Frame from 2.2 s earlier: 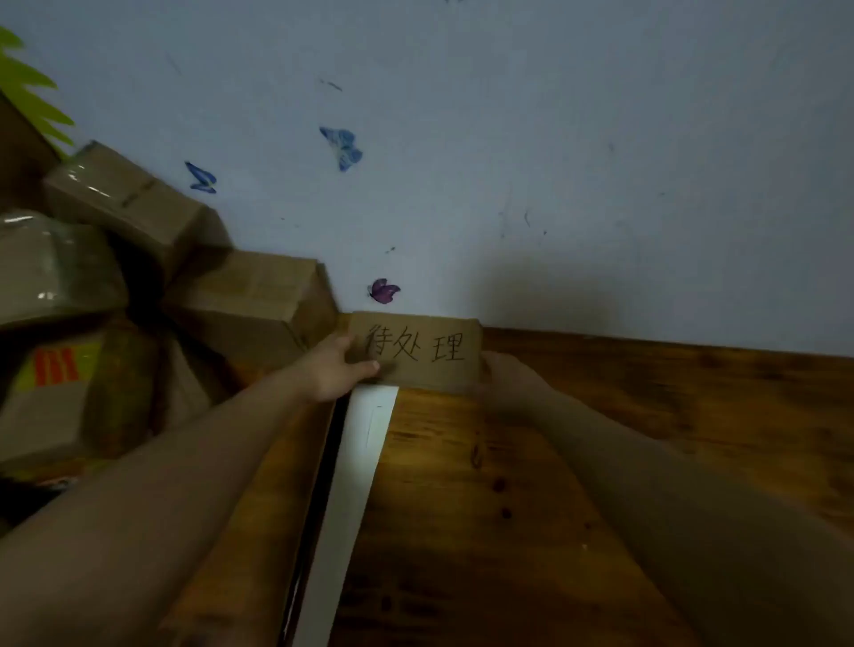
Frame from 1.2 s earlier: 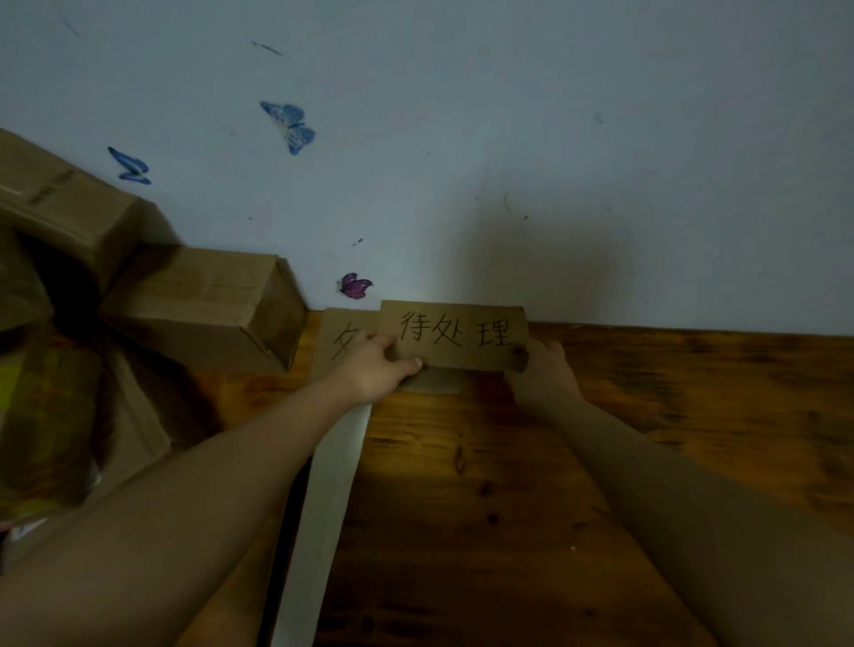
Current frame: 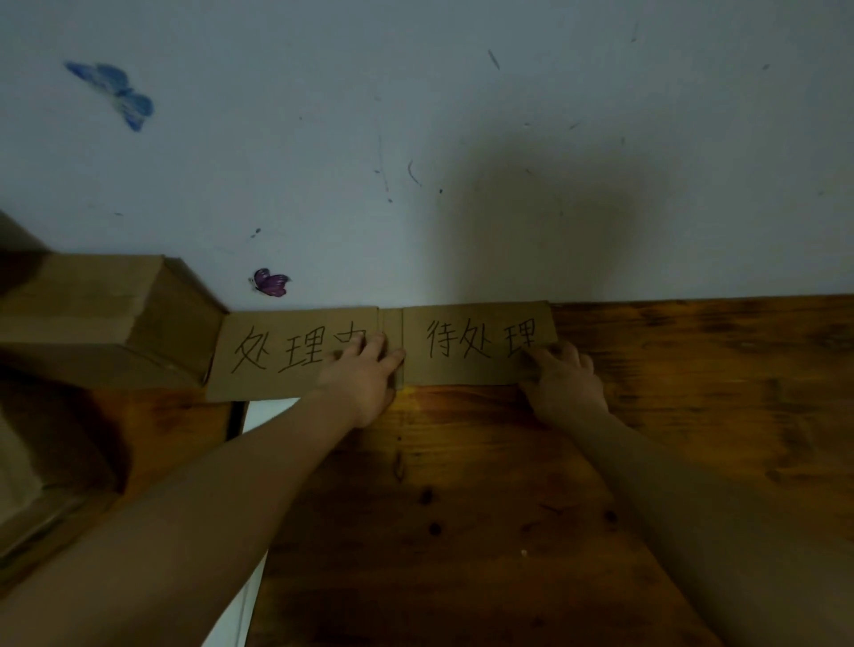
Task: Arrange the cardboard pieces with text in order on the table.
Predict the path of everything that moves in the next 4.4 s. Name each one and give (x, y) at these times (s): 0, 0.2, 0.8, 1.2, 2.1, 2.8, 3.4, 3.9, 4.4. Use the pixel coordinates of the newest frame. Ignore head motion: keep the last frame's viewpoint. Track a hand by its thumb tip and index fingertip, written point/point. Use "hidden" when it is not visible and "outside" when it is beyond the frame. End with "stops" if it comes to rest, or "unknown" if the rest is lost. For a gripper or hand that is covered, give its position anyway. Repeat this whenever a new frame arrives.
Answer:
cardboard sign reading 待处理: (478, 344) (493, 343) (487, 344) (498, 357) stops
cardboard sign reading 处理中: (299, 352) (299, 352) (299, 352) (311, 355) (338, 332) (389, 358) (649, 348) (706, 345) (689, 353)
cardboard sign reading 已完成: hidden hidden hidden hidden hidden hidden (518, 358) (492, 305) (508, 311)
left hand: (396, 382)/(403, 339) (395, 381)/(412, 343) (342, 368)/(334, 317) (269, 366)/(233, 358) (269, 343)/(253, 331) (260, 373)/(285, 364) (506, 361)/(519, 351) (421, 320)/(420, 308) (442, 322)/(444, 311)
right hand: (523, 373)/(529, 339) (534, 375)/(544, 341) (463, 365)/(475, 334) (356, 373)/(381, 343) (394, 345)/(408, 309) (463, 396)/(510, 351) (755, 372)/(768, 328) (786, 359)/(790, 335) (693, 389)/(688, 349)

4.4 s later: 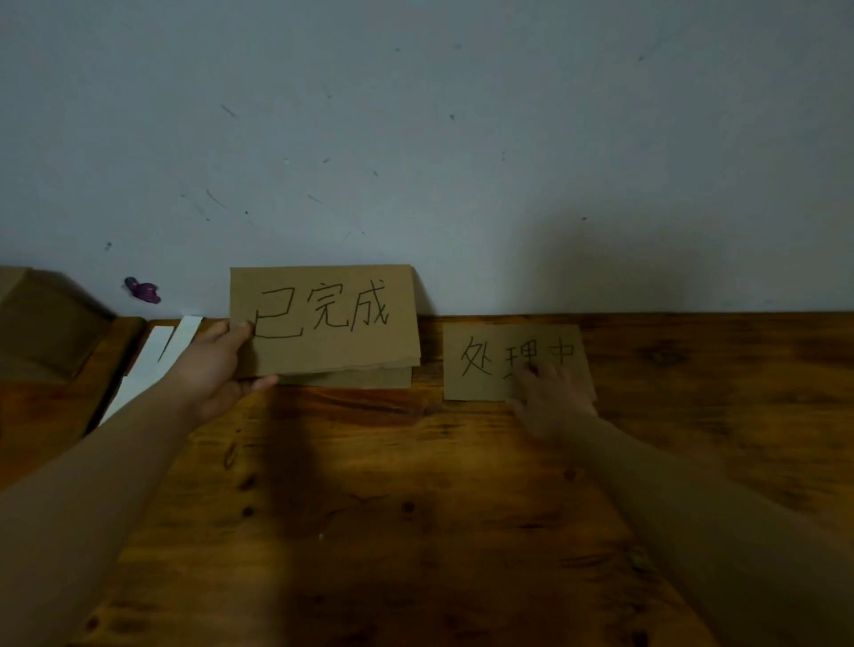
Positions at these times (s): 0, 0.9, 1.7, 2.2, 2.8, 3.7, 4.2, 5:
cardboard sign reading 待处理: (350, 379) (298, 357) (269, 352) stops
cardboard sign reading 已完成: (326, 317) (144, 324) (137, 326) (338, 312) (484, 314) (644, 335) (661, 346) (690, 351)
cardboard sign reading 异常: hidden hidden hidden (177, 312) (355, 323) (465, 300) (502, 305) (548, 314)
left hand: (251, 324)/(261, 316) (24, 346)/(44, 336) outside (184, 328)/(204, 325) (352, 335)/(367, 332) (401, 312)/(398, 310) (445, 309)/(438, 307) (491, 309)/(487, 309)
right hand: (510, 394)/(518, 358) (302, 397)/(310, 364) (180, 320)/(209, 331) (397, 336)/(415, 331) (604, 344)/(611, 354) (772, 334)/(755, 340) (779, 340)/(767, 350) (717, 345)/(710, 332)

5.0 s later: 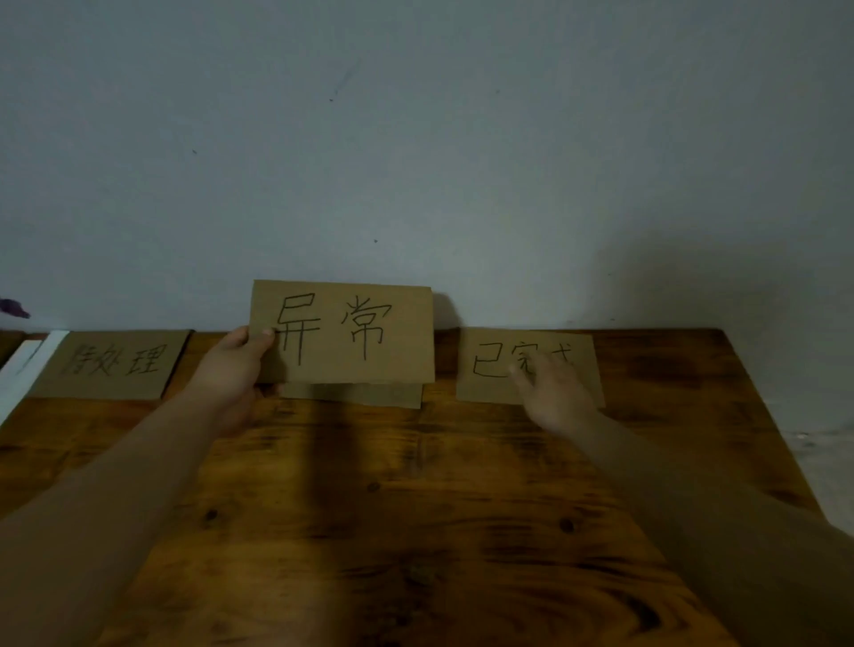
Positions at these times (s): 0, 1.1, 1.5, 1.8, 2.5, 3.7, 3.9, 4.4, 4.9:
cardboard sign reading 处理中: (352, 392) (352, 392) (369, 365) (360, 364) (361, 361) (305, 367) (304, 366) (297, 372) (297, 372)
cardboard sign reading 已完成: (530, 368) (521, 367) (521, 367) (521, 367) (512, 366) (483, 364) stops
cardboard sign reading 异常: (343, 332) (680, 378) (685, 379) (675, 379) (663, 374) (658, 373) (653, 369) (646, 366) (646, 366)
left hand: (269, 327)/(277, 326) (470, 375)/(457, 354) (429, 379)/(415, 344) (412, 370)/(400, 341) (503, 385)/(493, 343) (372, 369)/(361, 339) (392, 367)/(380, 334) (435, 378)/(419, 337) (212, 483)/(175, 430)
right hand: (511, 363)/(526, 350) (774, 407)/(789, 350) (767, 402)/(774, 359) (720, 383)/(757, 361) (707, 378)/(728, 358) (628, 386)/(650, 353) (622, 382)/(644, 348) (619, 367)/(639, 337) (546, 412)/(570, 358)

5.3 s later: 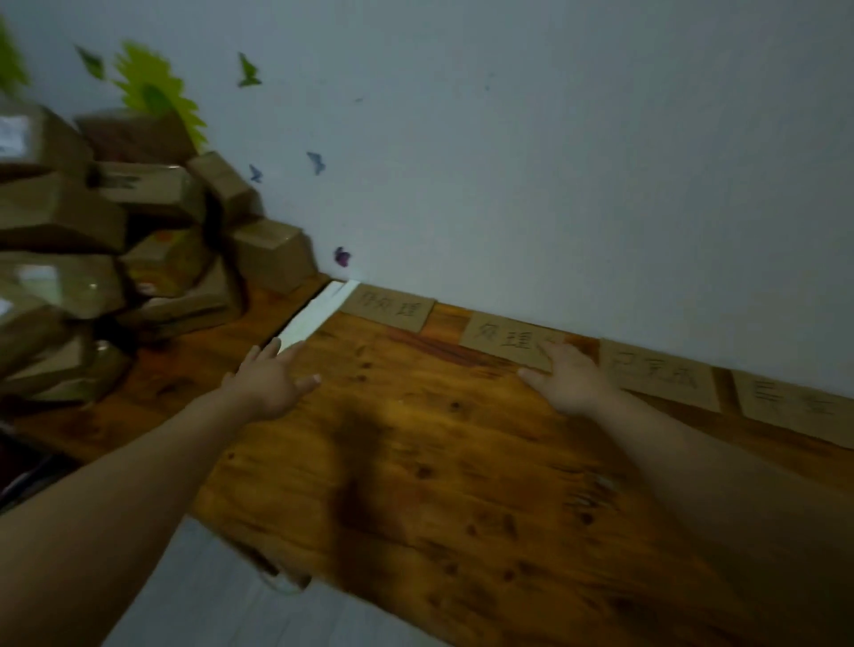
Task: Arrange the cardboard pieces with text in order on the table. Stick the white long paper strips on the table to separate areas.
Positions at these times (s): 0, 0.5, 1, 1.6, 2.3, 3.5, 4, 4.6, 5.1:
long white paper strip: (302, 327) (302, 327) (302, 327) (193, 347) (184, 341) (657, 471) (780, 458) (831, 525) (809, 513)
left hand: (321, 372)/(299, 335) (210, 380)/(194, 349) (240, 392)/(240, 374) (244, 395)/(243, 375) (243, 353)/(252, 355) (671, 343)/(671, 338) (763, 356)/(767, 341) (749, 444)/(735, 409) (735, 445)/(753, 411)
right hand: (516, 366)/(539, 337) (324, 347)/(345, 329) (267, 385)/(289, 378) (231, 404)/(256, 400) (228, 384)/(232, 383) (646, 537)/(652, 529) (776, 554)/(770, 551) (845, 627)/(842, 585) (806, 631)/(779, 567)

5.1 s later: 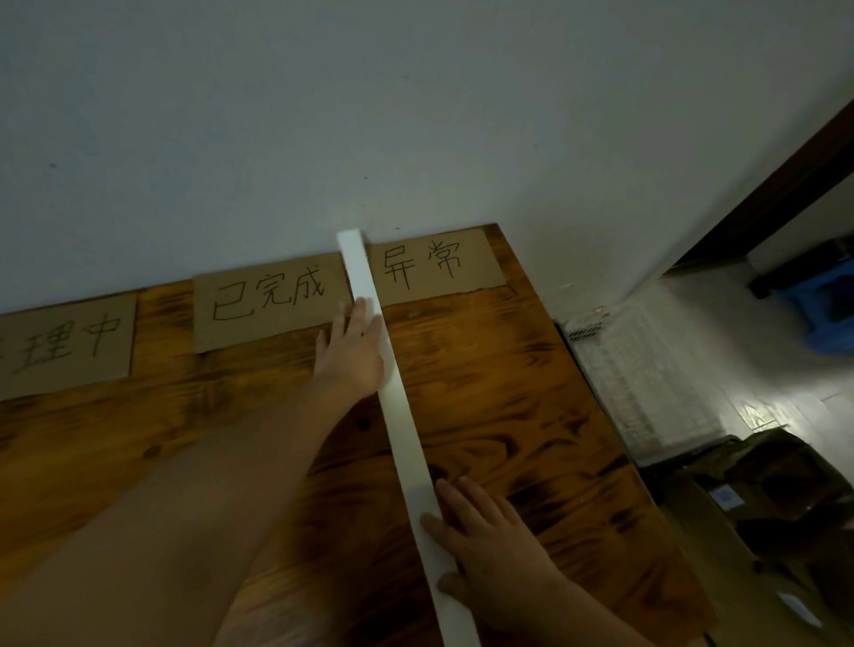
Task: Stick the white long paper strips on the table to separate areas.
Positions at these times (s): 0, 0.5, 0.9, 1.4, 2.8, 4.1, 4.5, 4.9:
long white paper strip: (404, 443) (406, 449) (414, 447) (419, 470) stops
left hand: (368, 354)/(376, 303) (376, 350)/(364, 317) (386, 348)/(376, 313) (348, 348)/(324, 304) outside outside outside outside
right hand: (430, 573)/(410, 499) (434, 579)/(414, 509) (438, 576)/(425, 502) (420, 543)/(407, 466) outside outside outside outside

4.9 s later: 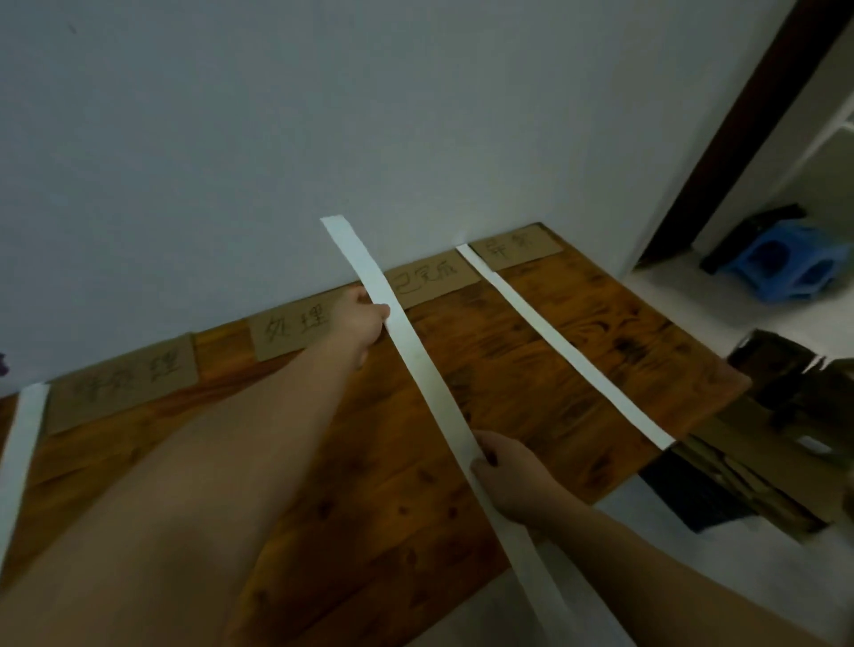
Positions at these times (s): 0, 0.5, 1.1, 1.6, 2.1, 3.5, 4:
long white paper strip: (451, 420) (446, 391) (444, 384) (422, 379) stops
long white paper strip: (16, 467) (16, 467) (16, 467) (16, 467) (16, 467) outside outside
left hand: (384, 310)/(375, 294) (396, 332)/(384, 323) (408, 348)/(388, 322) (371, 351)/(341, 328) (45, 592)/outside outside outside
right hand: (470, 454)/(462, 427) (464, 419)/(454, 398) (459, 431)/(446, 403) (432, 396)/(420, 368) (225, 548)/(208, 498) outside outside

